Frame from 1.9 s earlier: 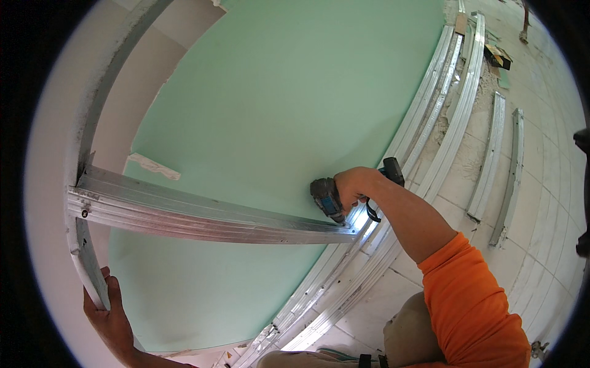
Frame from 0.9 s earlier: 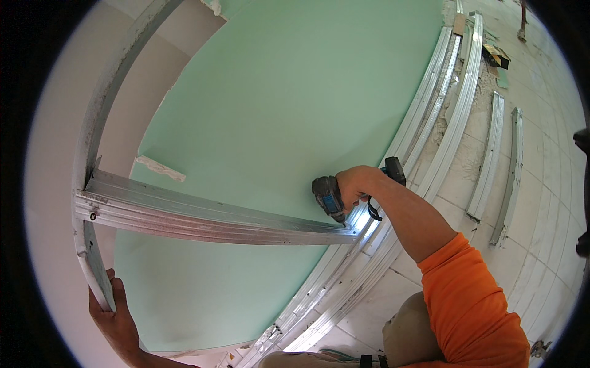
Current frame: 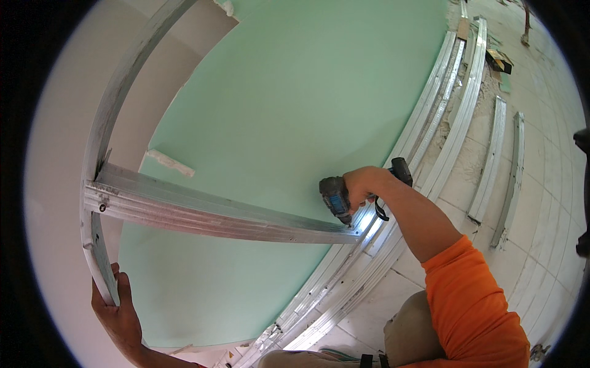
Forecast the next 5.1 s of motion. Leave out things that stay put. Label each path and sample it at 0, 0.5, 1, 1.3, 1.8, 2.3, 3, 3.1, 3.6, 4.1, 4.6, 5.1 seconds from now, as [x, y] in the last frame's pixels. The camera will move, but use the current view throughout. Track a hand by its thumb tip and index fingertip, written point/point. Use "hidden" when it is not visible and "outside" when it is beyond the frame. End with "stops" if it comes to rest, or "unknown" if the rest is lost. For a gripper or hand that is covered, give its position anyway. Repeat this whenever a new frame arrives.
blue and black cordless drill: [336, 195] [341, 200] [343, 202] [351, 201] [355, 199] [357, 197] [361, 199] stops
right hand: [353, 215]/[358, 205] [366, 216]/[365, 201] [362, 222]/[364, 208] [367, 221]/[368, 209] [368, 219]/[368, 208] [368, 219]/[368, 207] [375, 221]/[374, 208] [374, 220]/[372, 209] [376, 220]/[373, 208] stops

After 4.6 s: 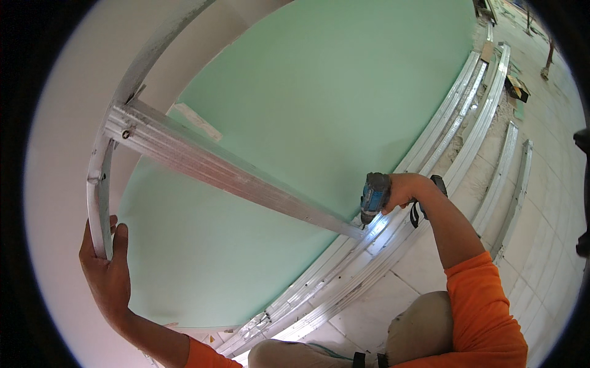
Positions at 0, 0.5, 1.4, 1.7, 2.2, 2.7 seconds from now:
blue and black cordless drill: [376, 193] [376, 192] [400, 208] [388, 229] [366, 203] [328, 223]
left hand: [120, 225]/[102, 212] [123, 227]/[104, 214] [138, 210]/[108, 186] [109, 231]/[87, 220] [216, 286]/[205, 247] [208, 272]/[205, 243]
right hand: [386, 217]/[387, 204] [386, 216]/[387, 204] [402, 230]/[395, 208] [388, 255]/[381, 228] [352, 260]/[348, 182] [326, 273]/[323, 204]

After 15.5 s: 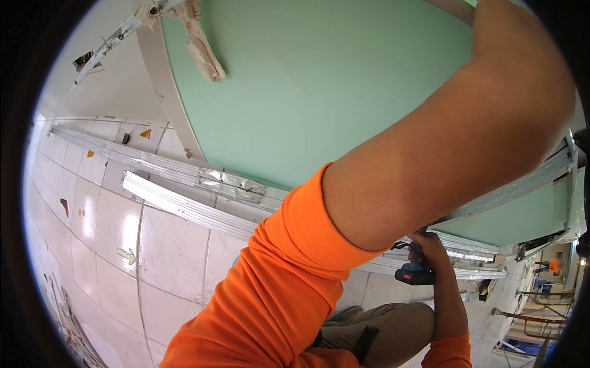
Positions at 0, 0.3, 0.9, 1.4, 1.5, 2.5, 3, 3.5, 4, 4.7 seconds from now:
blue and black cordless drill: [418, 258] [421, 232] [410, 235] [399, 240] [401, 239] [384, 256] [382, 269] [342, 298] [327, 292] [355, 288]
right hand: [409, 234]/[410, 241] [412, 241]/[410, 248] [399, 245]/[400, 251] [392, 255]/[396, 257] [392, 253]/[395, 255] [380, 275]/[387, 270] [382, 290]/[389, 283] [361, 306]/[345, 288] [337, 296]/[327, 285] [341, 289]/[338, 278]

